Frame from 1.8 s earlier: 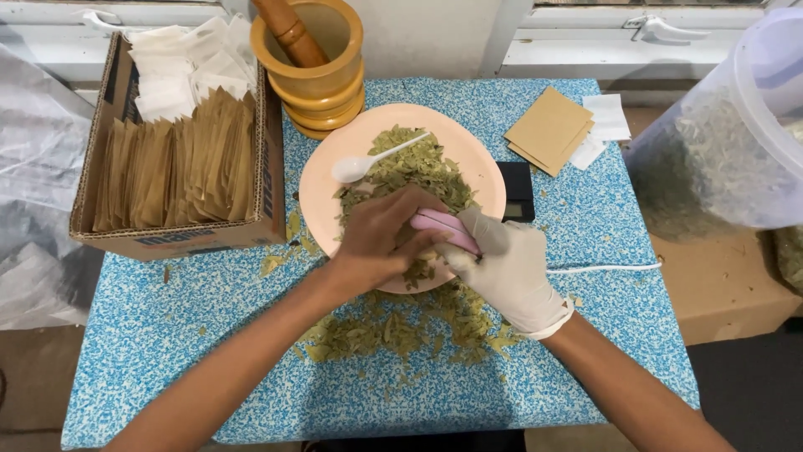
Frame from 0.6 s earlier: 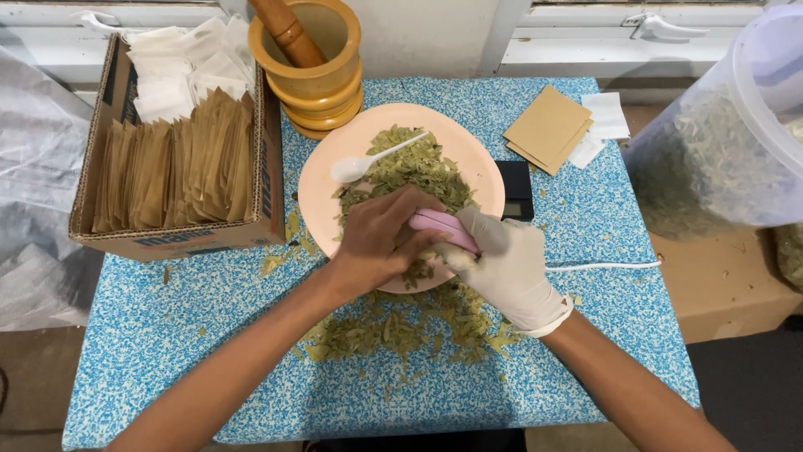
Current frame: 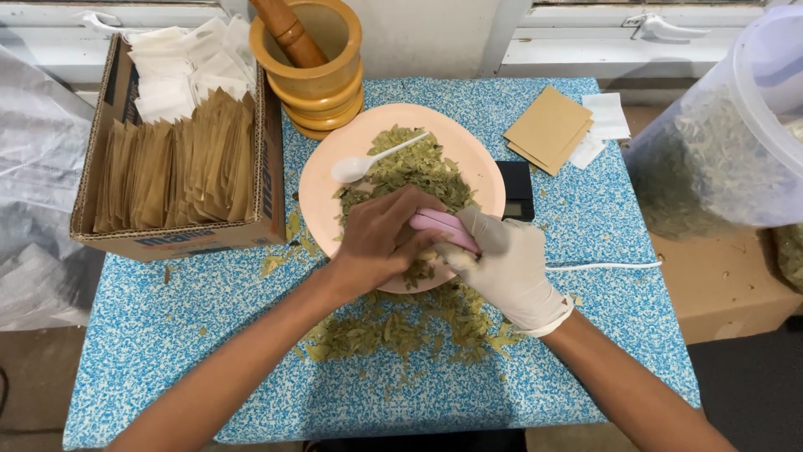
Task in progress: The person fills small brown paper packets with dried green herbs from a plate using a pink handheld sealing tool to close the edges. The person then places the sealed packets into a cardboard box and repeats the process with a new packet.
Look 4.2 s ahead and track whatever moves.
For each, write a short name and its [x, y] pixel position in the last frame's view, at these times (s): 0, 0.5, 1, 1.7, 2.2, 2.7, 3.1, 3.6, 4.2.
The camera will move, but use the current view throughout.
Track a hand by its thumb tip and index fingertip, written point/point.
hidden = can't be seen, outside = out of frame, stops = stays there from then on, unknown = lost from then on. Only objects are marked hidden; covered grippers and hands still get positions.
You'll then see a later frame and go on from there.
pink handheld heat sealer: [444, 229] [444, 227] [445, 227] [445, 227] [444, 227] [445, 227] [458, 214] [504, 193] [484, 202]
small brown paper packet: [404, 234] [404, 233] [405, 233] [404, 233] [404, 233] [404, 232] [414, 222] [407, 209] [410, 188]
left hand: [445, 230]/[441, 209] [446, 233]/[443, 210] [447, 230]/[441, 207] [444, 229]/[441, 207] [445, 230]/[442, 207] [444, 230]/[441, 206] [433, 247]/[436, 204] [428, 211]/[433, 196] [423, 209]/[407, 190]
right hand: [443, 236]/[470, 244] [442, 237]/[469, 244] [444, 236]/[468, 243] [445, 237]/[470, 245] [443, 237]/[468, 247] [443, 237]/[470, 246] [446, 226]/[460, 228] [492, 205]/[501, 193] [470, 219]/[486, 196]

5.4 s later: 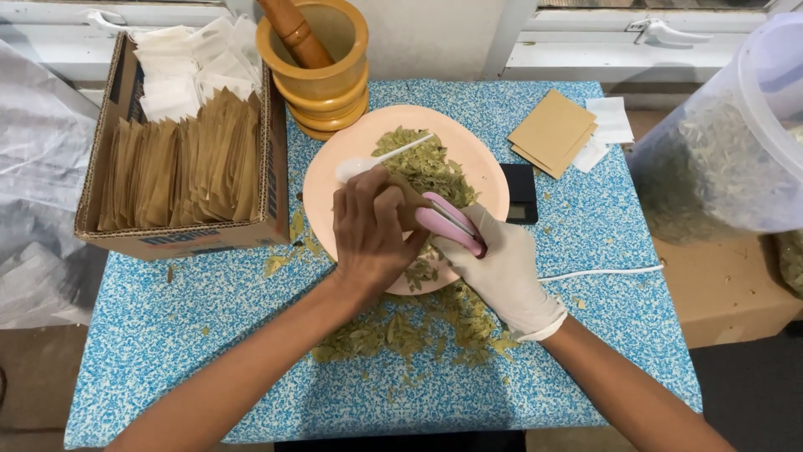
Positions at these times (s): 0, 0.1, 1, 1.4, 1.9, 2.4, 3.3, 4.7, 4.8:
small brown paper packet: [409, 201] [409, 201] [399, 209] [396, 221] [397, 222] [401, 226] [406, 228] [404, 212] [401, 209]
left hand: [426, 217]/[400, 203] [427, 218]/[400, 205] [432, 236]/[439, 199] [431, 245]/[437, 211] [434, 244]/[436, 210] [441, 246]/[439, 216] [447, 246]/[436, 219] [436, 226]/[438, 201] [430, 213]/[434, 201]
right hand: [448, 239]/[457, 232] [449, 239]/[459, 229] [438, 237]/[465, 240] [441, 246]/[467, 246] [438, 247]/[454, 234] [437, 244]/[442, 212] [439, 253]/[449, 224] [451, 241]/[465, 213] [442, 237]/[457, 206]

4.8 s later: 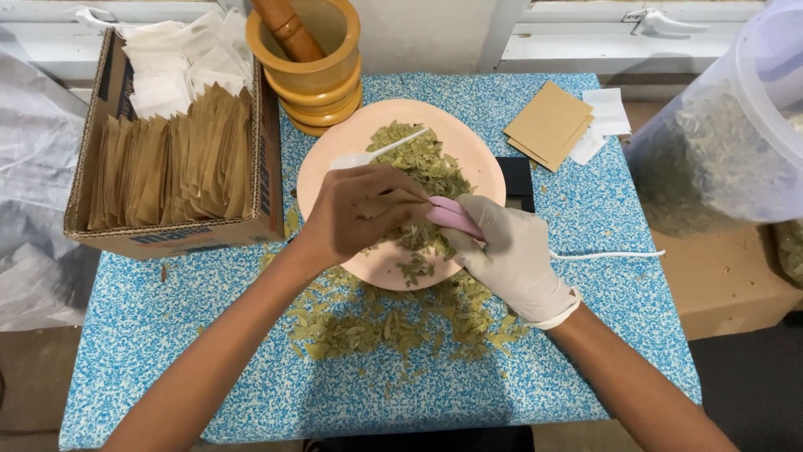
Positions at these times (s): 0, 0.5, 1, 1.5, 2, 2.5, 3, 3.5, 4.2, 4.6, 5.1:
pink handheld heat sealer: [454, 217] [459, 213] [461, 211] [462, 212] [462, 215] [460, 216] [453, 229] [452, 234] stops
small brown paper packet: [395, 203] [400, 202] [408, 206] [409, 204] [413, 211] [416, 223] [415, 229] [414, 233] [412, 239] stops
left hand: [425, 207]/[428, 195] [421, 200]/[425, 196] [416, 193]/[409, 199] [415, 192]/[408, 199] [420, 197]/[408, 205] [430, 217]/[427, 209] [459, 247]/[456, 210] [462, 249]/[454, 222] stops
right hand: [438, 232]/[452, 200] [442, 218]/[448, 201] [461, 215]/[452, 202] [453, 220]/[454, 202] [455, 225]/[451, 205] [448, 224]/[442, 210] [438, 246]/[462, 224] [450, 260]/[458, 226] [440, 258]/[456, 224] stops

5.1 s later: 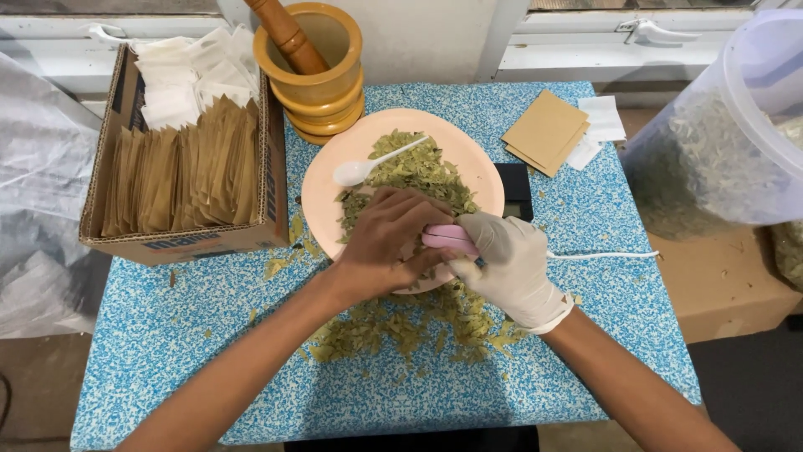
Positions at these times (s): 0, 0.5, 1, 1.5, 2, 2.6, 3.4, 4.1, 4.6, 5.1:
pink handheld heat sealer: [449, 240] [433, 189] [434, 204] [434, 208] [459, 183] [470, 175] [459, 185] stops
small brown paper packet: [413, 245] [399, 202] [401, 214] [402, 216] [412, 189] [405, 172] [408, 181] [422, 196] [423, 200] [424, 208]
left hand: [462, 256]/[450, 225] [441, 204]/[435, 170] [439, 219]/[433, 188] [438, 220]/[430, 192] [408, 191]/[410, 173] [382, 159]/[392, 162] [388, 163]/[396, 167] [411, 184]/[420, 181] [412, 188]/[418, 179] [413, 191]/[420, 185]
right hand: [445, 258]/[460, 229] [435, 203]/[447, 195] [432, 219]/[456, 213] [436, 222]/[458, 216] [438, 190]/[440, 182] [455, 195]/[457, 160] [440, 198]/[443, 173] [437, 201]/[441, 185] [429, 197]/[437, 182] [433, 193]/[442, 188]

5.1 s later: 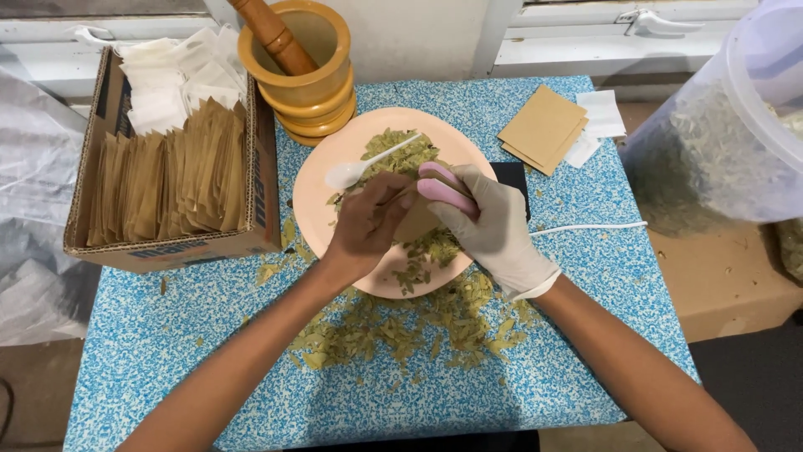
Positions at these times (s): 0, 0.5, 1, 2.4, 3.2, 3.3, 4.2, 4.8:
pink handheld heat sealer: [448, 190] [441, 203] [429, 226] [438, 209] [464, 174] [466, 172] [462, 179] [457, 188]
small brown paper packet: [415, 211] [409, 219] [396, 238] [403, 218] [415, 189] [412, 188] [410, 196] [405, 194]
left hand: [404, 194]/[411, 188] [439, 238]/[420, 164] [439, 241]/[438, 205] [433, 231]/[431, 181] [405, 199]/[407, 197] [408, 196]/[405, 198] [408, 197]/[406, 208] [415, 201]/[408, 155]
right hand: [423, 196]/[432, 191] [427, 208]/[433, 206] [417, 244]/[444, 235] [424, 214]/[439, 224] [447, 184]/[461, 153] [450, 181]/[458, 147] [442, 190]/[442, 171] [446, 188]/[446, 190]

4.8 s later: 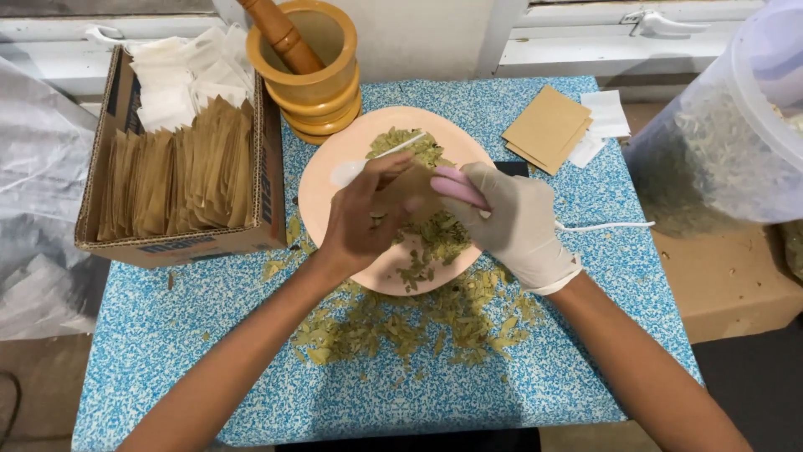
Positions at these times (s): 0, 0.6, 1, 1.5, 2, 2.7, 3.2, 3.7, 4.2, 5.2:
pink handheld heat sealer: [459, 187] [436, 211] [435, 213] [435, 209] [446, 197] [462, 189] [458, 193] [457, 192] [458, 192] [445, 208]
small brown paper packet: [408, 193] [395, 213] [395, 214] [392, 213] [410, 198] [392, 196] [394, 202] [396, 202] [394, 201] [402, 207]
left hand: [418, 200]/[411, 155] [435, 224]/[431, 191] [436, 217]/[434, 193] [435, 225]/[429, 187] [405, 189]/[408, 178] [367, 155]/[371, 159] [375, 163]/[377, 165] [377, 165]/[379, 168] [409, 193]/[408, 179] [414, 213]/[419, 210]
right hand: [449, 187]/[449, 190] [435, 223]/[454, 219] [429, 224]/[457, 230] [422, 217]/[450, 216] [437, 211]/[455, 211] [440, 204]/[447, 169] [442, 208]/[445, 183] [447, 203]/[453, 194] [448, 197]/[454, 197] [435, 215]/[438, 209]

